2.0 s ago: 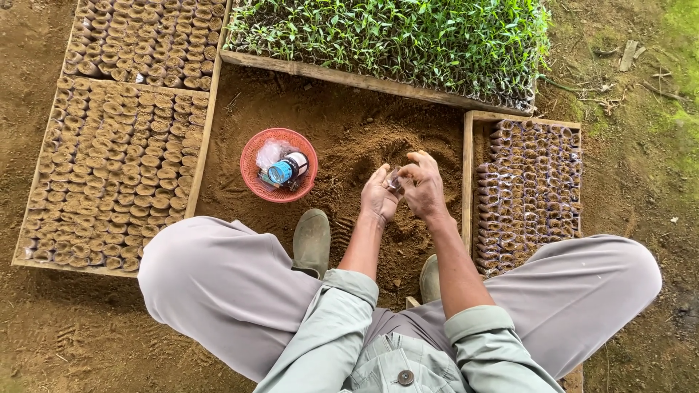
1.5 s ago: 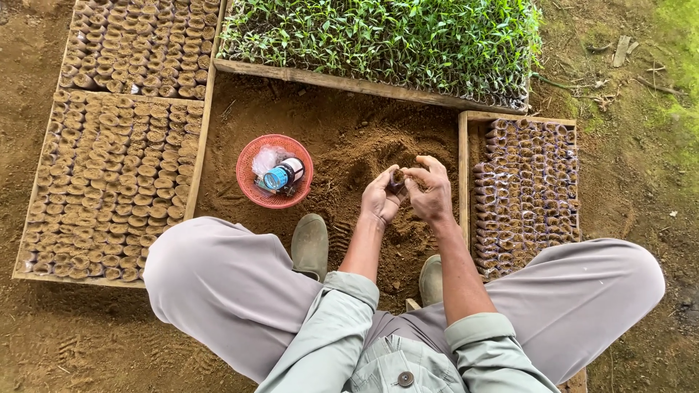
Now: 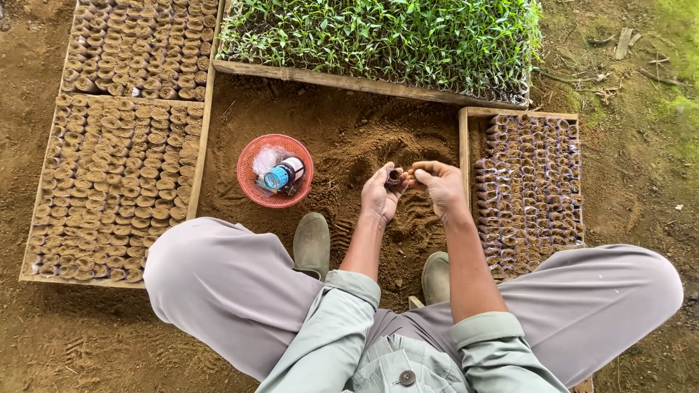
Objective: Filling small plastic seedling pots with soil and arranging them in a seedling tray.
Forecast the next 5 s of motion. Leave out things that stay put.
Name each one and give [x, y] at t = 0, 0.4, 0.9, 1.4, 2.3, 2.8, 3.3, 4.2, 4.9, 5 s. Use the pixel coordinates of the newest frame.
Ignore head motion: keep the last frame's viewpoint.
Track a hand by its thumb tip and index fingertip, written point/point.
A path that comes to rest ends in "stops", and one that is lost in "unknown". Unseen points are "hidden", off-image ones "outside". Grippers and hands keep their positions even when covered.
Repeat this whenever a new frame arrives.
small soil-filled plastic seedling pot: [393, 178] [395, 180] [404, 176] [406, 177] [407, 175] [406, 174] [409, 176] [414, 193] [431, 198] [432, 199]
left hand: [381, 168]/[389, 163] [383, 169]/[391, 163] [394, 166]/[403, 161] [393, 169]/[405, 163] [393, 169]/[407, 161] [394, 166]/[406, 160] [397, 169]/[405, 165] [403, 172]/[409, 169] [428, 186]/[430, 175] [429, 186]/[431, 174]
right hand: [416, 172]/[414, 165] [409, 175]/[397, 168] [401, 174]/[409, 161] [405, 171]/[410, 163] [412, 166]/[414, 167] [408, 182]/[409, 178] [418, 177]/[419, 174] [426, 194]/[424, 200] [443, 199]/[438, 194] [445, 198]/[440, 194]

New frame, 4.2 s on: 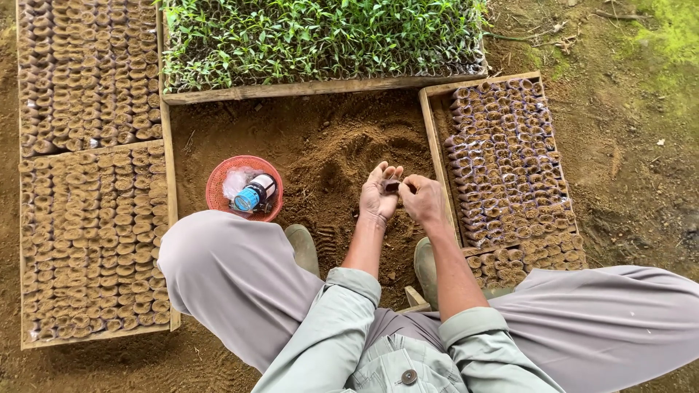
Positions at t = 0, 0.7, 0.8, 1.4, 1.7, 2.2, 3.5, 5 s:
small soil-filled plastic seedling pot: [391, 187] [409, 188] [410, 188] [449, 146] [446, 138] [437, 140] [433, 143] hidden
left hand: [377, 167]/[383, 163] [405, 177]/[404, 165] [405, 176]/[405, 164] [432, 163]/[427, 157] [436, 159]/[432, 150] [411, 174]/[406, 165] [379, 191]/[373, 182] [312, 173]/[320, 173]
right hand: [401, 186]/[401, 192] [419, 187]/[414, 183] [421, 186]/[415, 182] [456, 148]/[456, 144] [453, 136]/[451, 133] [443, 137]/[440, 136] [444, 146]/[430, 141] [264, 153]/[268, 153]

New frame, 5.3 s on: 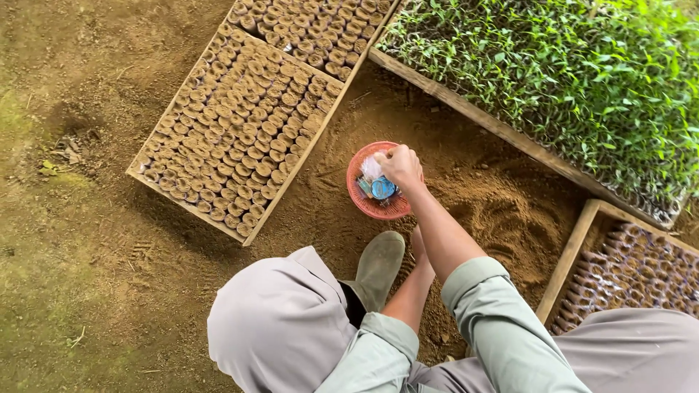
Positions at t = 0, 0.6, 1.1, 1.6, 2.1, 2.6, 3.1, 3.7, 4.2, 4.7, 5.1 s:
small clear plastic seedling bag: [378, 160] [415, 169] [491, 238] [521, 286] [532, 303] [525, 293] [519, 291] [520, 282] [510, 276] [498, 273] [494, 281]
left hand: [433, 215]/[435, 217] [433, 218]/[440, 224] [481, 235]/[480, 239] [520, 277]/[513, 259] [535, 300]/[536, 278] [525, 287]/[522, 264] [517, 285]/[513, 264] [516, 290]/[511, 289] [496, 267]/[499, 265] [495, 256]/[494, 260] [497, 264]/[495, 269]
right hand: [377, 160]/[382, 167] [415, 176]/[414, 173] [503, 247]/[497, 247] [536, 289]/[533, 295] [551, 300]/[545, 310] [540, 300]/[534, 299] [531, 299]/[528, 299] [526, 287]/[520, 292] [526, 283]/[521, 286] [507, 279]/[512, 279] [505, 279]/[510, 274]

